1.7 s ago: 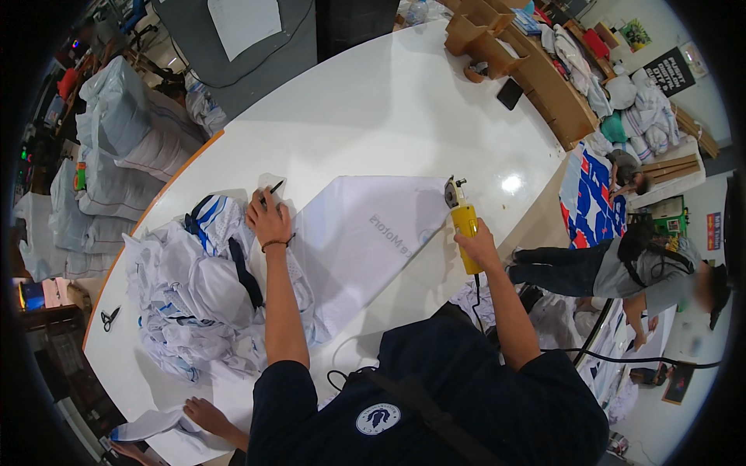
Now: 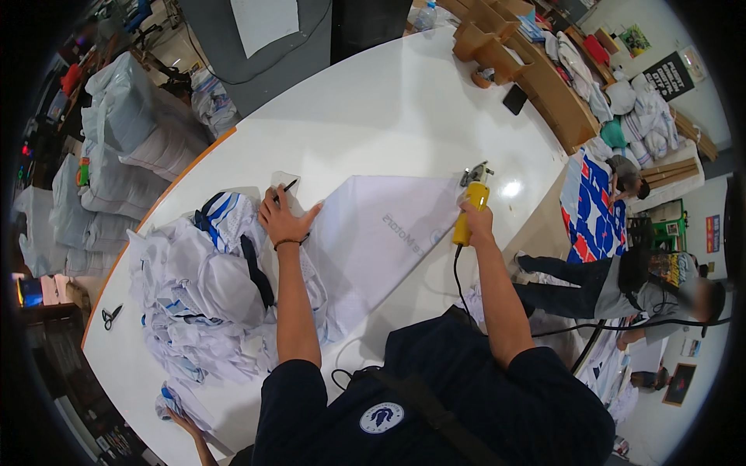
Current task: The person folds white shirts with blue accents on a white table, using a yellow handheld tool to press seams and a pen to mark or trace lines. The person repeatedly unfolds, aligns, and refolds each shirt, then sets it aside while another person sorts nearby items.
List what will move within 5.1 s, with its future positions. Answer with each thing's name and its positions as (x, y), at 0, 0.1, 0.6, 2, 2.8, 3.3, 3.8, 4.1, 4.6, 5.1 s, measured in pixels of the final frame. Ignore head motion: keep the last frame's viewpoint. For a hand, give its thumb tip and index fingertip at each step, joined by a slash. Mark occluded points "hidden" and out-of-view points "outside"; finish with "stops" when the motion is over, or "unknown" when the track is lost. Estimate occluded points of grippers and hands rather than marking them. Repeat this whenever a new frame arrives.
yellow electric fabric cutter: (473, 202) (480, 199) (505, 187) (479, 130) (483, 131) (478, 132) stops
white printed shirt panel: (371, 236) (373, 236) (376, 227) (362, 225) (171, 349) (121, 379) (144, 364) (144, 364) (144, 364) hidden
black pen: (287, 188) (286, 187) (278, 190) (278, 190) (278, 190) (278, 190) (278, 190) (278, 190) (331, 169) (288, 150)
small translucent template card: (284, 183) (284, 183) (284, 183) (284, 183) (284, 183) (284, 183) (284, 183) (284, 183) (331, 165) (291, 142)
left hand: (319, 206)/(280, 186) (318, 204)/(280, 183) (377, 190)/(375, 179) (360, 268)/(339, 263) (140, 404)/(139, 395) (131, 360)/(127, 365) (257, 246)/(240, 239) (267, 210)/(255, 193) (338, 180)/(331, 159) (292, 160)/(277, 143)
right hand: (462, 205)/(468, 205) (473, 197)/(473, 201) (502, 186)/(495, 191) (478, 144)/(483, 142) (481, 149)/(486, 144) (484, 152)/(489, 147) (486, 154)/(489, 149) (487, 155)/(489, 150) (487, 158)/(491, 152) (485, 162)/(491, 154)

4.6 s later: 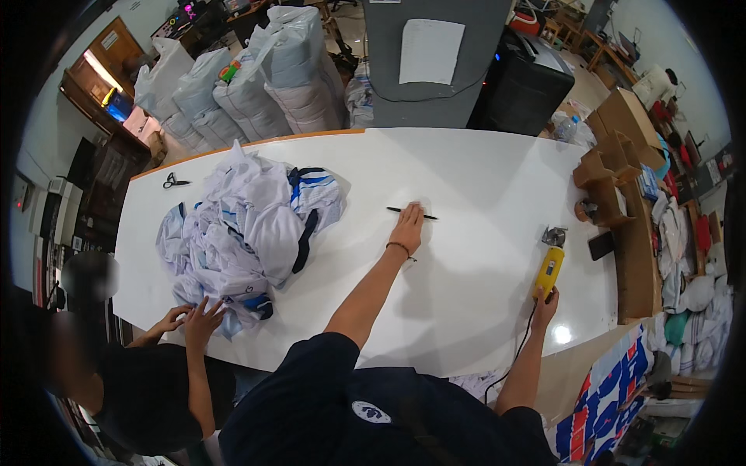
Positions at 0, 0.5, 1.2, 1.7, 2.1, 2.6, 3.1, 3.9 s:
white shirt panel with blue stripes: hidden hidden (252, 190) (323, 297) (365, 310) (384, 300) (380, 346) (394, 349)
black pen: (411, 213) (388, 177) stops
small translucent template card: (414, 211) (395, 172) (400, 176) stops
left hand: (413, 226)/(419, 207) (389, 187)/(386, 166) (209, 163)/(214, 163) (277, 200)/(281, 194) (303, 257)/(299, 253) (370, 349)/(371, 327) (385, 347)/(387, 326) (246, 295)/(236, 284)
right hand: (541, 286)/(549, 283) (538, 289)/(548, 284) (550, 271)/(560, 272) (374, 325)/(367, 298) (459, 294)/(462, 290) (396, 339)/(399, 336) (432, 362)/(438, 347) (544, 351)/(552, 337)

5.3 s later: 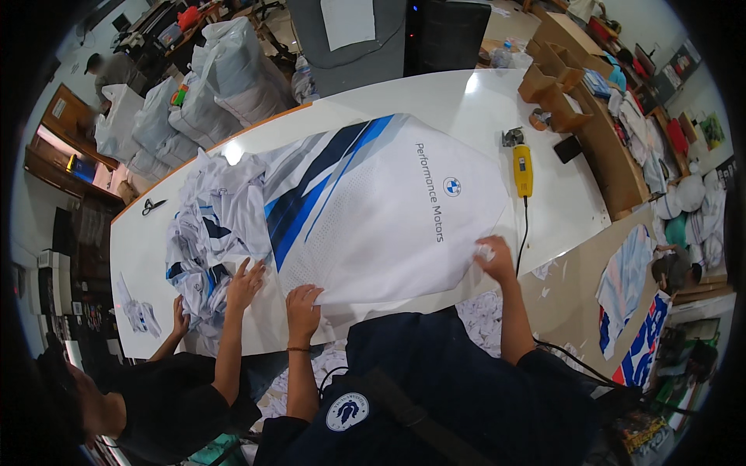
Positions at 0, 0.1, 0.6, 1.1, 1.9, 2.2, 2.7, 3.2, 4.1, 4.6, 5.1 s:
white shirt panel with blue stripes: (385, 212) (387, 215) (386, 223) (391, 249) (387, 248) (385, 245) (394, 244) (387, 244) (381, 242) stops
left hand: (315, 303)/(320, 290) (317, 304)/(321, 292) (301, 312)/(306, 304) (301, 309)/(300, 313) (290, 257)/(281, 249) (288, 248)/(276, 243) (289, 248)/(279, 248) (291, 240)/(282, 240) (284, 232)/(279, 225) (281, 232)/(276, 222) (299, 277)/(282, 275)
right hand: (477, 257)/(478, 242) (468, 270)/(469, 257) (486, 269)/(487, 266) (511, 259)/(515, 251) (490, 239)/(497, 230) (494, 242)/(501, 235) (511, 242)/(518, 242) (475, 221)/(480, 215) (438, 181)/(444, 180) (432, 179)/(439, 178) (476, 209)/(486, 197)

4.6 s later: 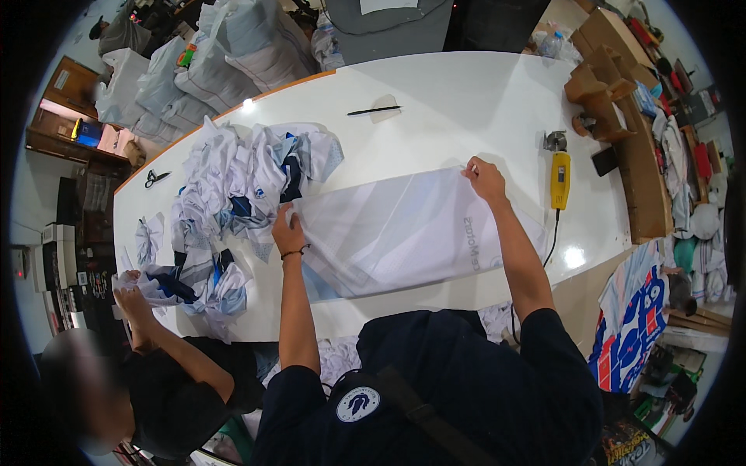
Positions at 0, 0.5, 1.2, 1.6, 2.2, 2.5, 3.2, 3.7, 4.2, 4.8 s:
white shirt panel with blue stripes: (402, 233) (401, 235) (394, 247) (411, 254) (410, 256) (413, 255) (407, 255) stops
left hand: (294, 215)/(289, 205) (312, 265)/(294, 262) (300, 299)/(284, 295) (311, 314)/(299, 303) (300, 256)/(296, 261) (301, 258)/(298, 259) (317, 301)/(307, 305) (326, 316)/(320, 323) (324, 318)/(319, 319) (319, 322)/(316, 323)
right hand: (464, 172)/(472, 172) (505, 212)/(519, 201) (540, 242)/(542, 228) (565, 239)/(565, 223) (565, 240)/(566, 225) (563, 237)/(563, 223) (563, 234)/(563, 220) stops

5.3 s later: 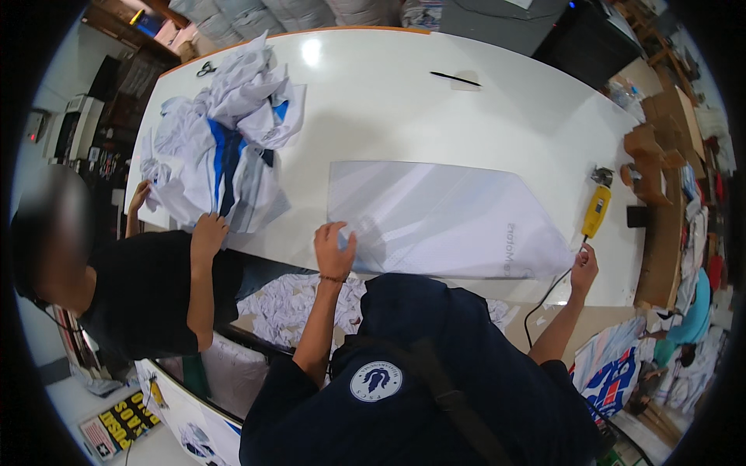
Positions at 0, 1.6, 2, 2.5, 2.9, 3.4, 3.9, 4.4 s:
white shirt panel with blue stripes: (441, 221) (430, 211) (433, 209) (432, 206) (429, 203) (431, 203) (444, 208) (456, 205)
left hand: (355, 235)/(347, 226) (342, 188)/(324, 167) (375, 187)/(354, 153) (482, 249)/(497, 228) (490, 263)/(501, 247) (326, 184)/(304, 178) (369, 170)/(352, 160) (405, 179)/(400, 173)
right hand: (581, 259)/(585, 245) (529, 265)/(535, 262) (533, 261)/(542, 256) (562, 276)/(564, 277) (524, 260)/(536, 252) (538, 255)/(545, 253) (555, 271)/(559, 270) (497, 155)/(502, 153)

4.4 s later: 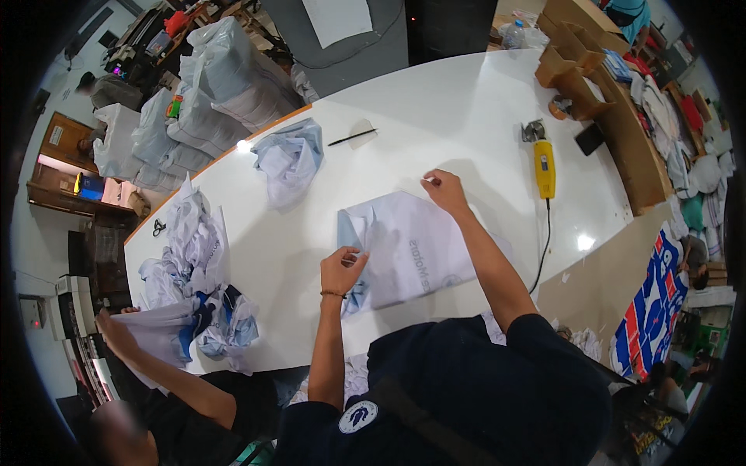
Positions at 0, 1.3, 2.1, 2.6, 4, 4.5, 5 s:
white shirt panel with blue stripes: (410, 249) (364, 264) stops
black pen: (352, 137) (467, 220) (488, 247) (473, 231) (474, 234) (480, 231) (483, 221)
small translucent template card: (361, 133) (458, 247) (452, 247) (452, 241) stops
left hand: (355, 255)/(349, 252) (442, 260)/(438, 250) (440, 260)/(440, 259) (437, 260)/(435, 253) (442, 267)/(441, 253) (454, 271)/(456, 257) (463, 268)/(459, 251)
right hand: (423, 183)/(427, 178) (459, 229)/(459, 225) (461, 256)/(471, 250) (457, 247)/(469, 237) (460, 250)/(472, 240) (472, 237)/(477, 236) (464, 223)/(464, 226)

